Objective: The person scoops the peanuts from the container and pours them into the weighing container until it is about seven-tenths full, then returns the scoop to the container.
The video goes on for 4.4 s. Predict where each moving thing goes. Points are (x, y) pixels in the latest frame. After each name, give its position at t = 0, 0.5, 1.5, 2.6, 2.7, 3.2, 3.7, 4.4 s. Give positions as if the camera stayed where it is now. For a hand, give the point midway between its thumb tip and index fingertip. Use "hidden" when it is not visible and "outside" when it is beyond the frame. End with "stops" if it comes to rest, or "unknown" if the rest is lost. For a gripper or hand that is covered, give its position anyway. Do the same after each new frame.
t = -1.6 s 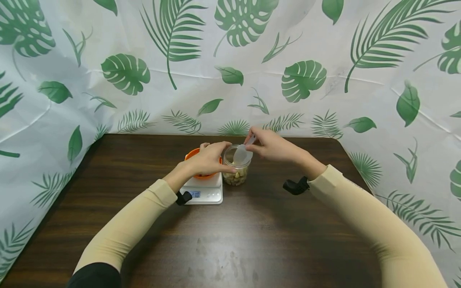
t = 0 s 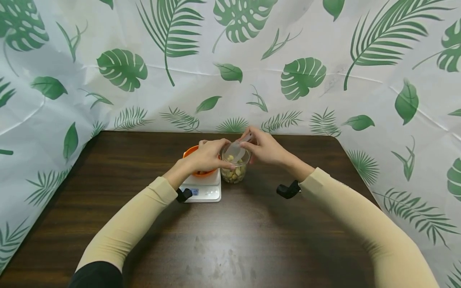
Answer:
translucent plastic scoop: (236, 149) (240, 145) (245, 145) (248, 145) (248, 145) (241, 141) (232, 142) (229, 142)
scoopful of peanuts: hidden (230, 154) (231, 150) (232, 147) (233, 147) (225, 144) (208, 155) (203, 163)
left hand: (242, 155) (242, 155) (242, 155) (242, 155) (242, 154) (226, 154) (212, 158) (210, 159)
right hand: (248, 143) (256, 137) (265, 138) (273, 141) (273, 141) (266, 137) (254, 136) (249, 136)

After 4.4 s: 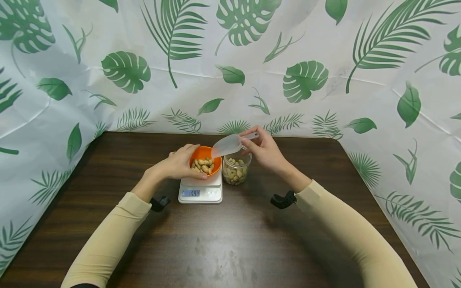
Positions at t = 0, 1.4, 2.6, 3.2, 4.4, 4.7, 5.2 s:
translucent plastic scoop: (231, 144) (244, 148) (237, 153) (236, 152) (243, 149) (245, 149) (248, 148)
left hand: (212, 161) (237, 155) (241, 158) stops
right hand: (251, 138) (255, 141) (243, 152) (244, 149) (261, 145) (265, 144) (269, 145)

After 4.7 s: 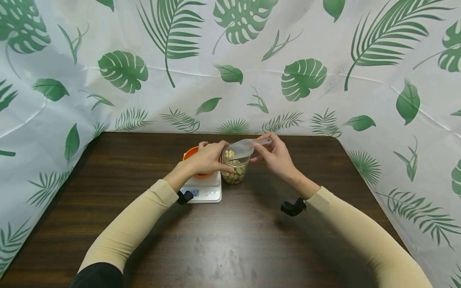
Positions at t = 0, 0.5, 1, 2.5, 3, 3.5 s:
translucent plastic scoop: (243, 148) (247, 147) (248, 144) (229, 144) (241, 143) (250, 145)
scoopful of peanuts: (230, 154) (229, 151) (230, 147) (204, 164) stops
left hand: (240, 158) (240, 158) (239, 158) (207, 161) unknown
right hand: (263, 143) (268, 144) (270, 142) (250, 139) (264, 137) (270, 139)

